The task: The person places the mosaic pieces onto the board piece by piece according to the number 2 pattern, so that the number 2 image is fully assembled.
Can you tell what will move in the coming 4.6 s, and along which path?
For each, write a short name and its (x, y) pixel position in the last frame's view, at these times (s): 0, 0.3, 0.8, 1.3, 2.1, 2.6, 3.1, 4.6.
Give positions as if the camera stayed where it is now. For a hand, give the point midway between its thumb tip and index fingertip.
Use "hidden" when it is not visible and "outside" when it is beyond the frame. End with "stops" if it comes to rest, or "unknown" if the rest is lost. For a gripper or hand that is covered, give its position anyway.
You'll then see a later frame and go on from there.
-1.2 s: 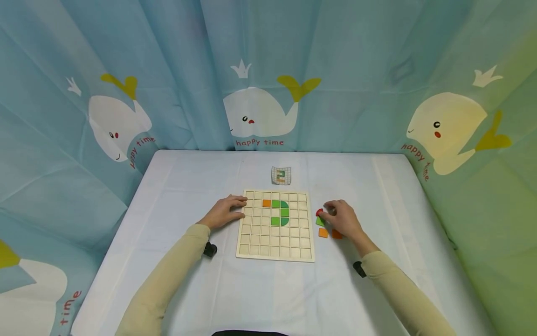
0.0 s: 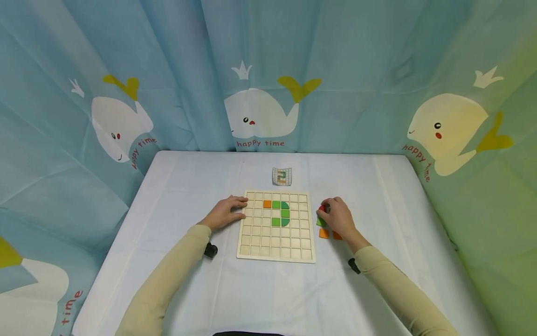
red quarter-circle tile: (321, 209) (321, 209) (322, 206) (315, 199) (270, 220) stops
right hand: (331, 209) (331, 208) (329, 206) (322, 199) (277, 222) stops

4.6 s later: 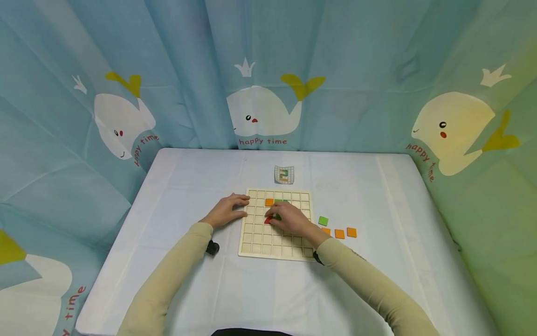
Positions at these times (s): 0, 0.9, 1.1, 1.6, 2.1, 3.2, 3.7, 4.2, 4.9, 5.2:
green square tile: (323, 221) (323, 221) (323, 221) (323, 221) (322, 221) (328, 211) (289, 225) (269, 229) stops
right hand: (278, 221) (335, 203) (342, 212) (338, 221) (331, 222) (339, 212) (298, 227) (278, 232) (277, 229) (297, 217)

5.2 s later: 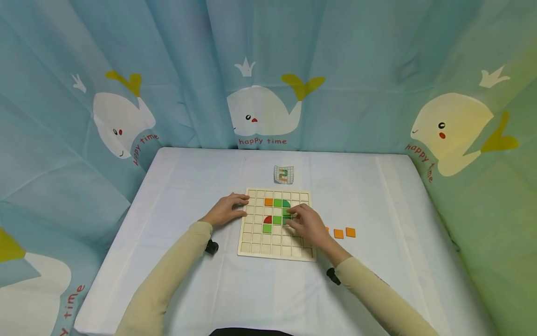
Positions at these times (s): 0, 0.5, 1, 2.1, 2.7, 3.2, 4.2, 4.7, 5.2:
orange square tile: (327, 230) (327, 230) (327, 230) (325, 229) (326, 231) (319, 221) (266, 239) stops
right hand: (297, 217) (336, 217) (341, 213) (336, 231) (337, 232) (330, 222) (278, 241) (290, 228) (345, 223)

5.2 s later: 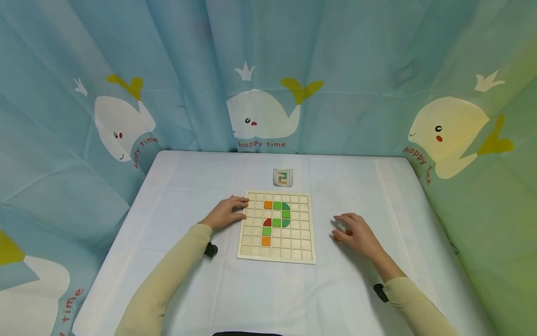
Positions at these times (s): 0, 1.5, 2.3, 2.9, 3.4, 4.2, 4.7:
orange square tile: hidden (334, 229) (286, 236) (276, 238) stops
right hand: (344, 225) (345, 231) (297, 238) (287, 240) (285, 241) (286, 243) (318, 227)

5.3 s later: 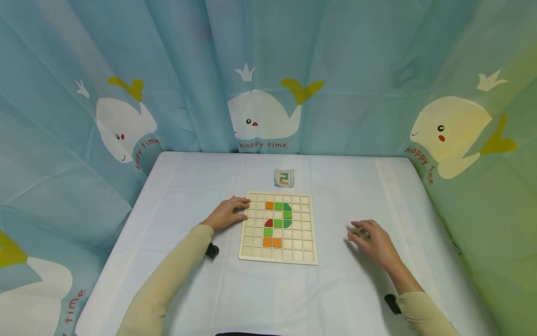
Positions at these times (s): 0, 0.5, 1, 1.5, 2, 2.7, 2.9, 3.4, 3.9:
orange square tile: (352, 236) (352, 236) (352, 236) (346, 216) (318, 222) (288, 240) stops
right hand: (361, 230) (363, 238) (362, 237) (356, 218) (326, 223) (297, 241) stops

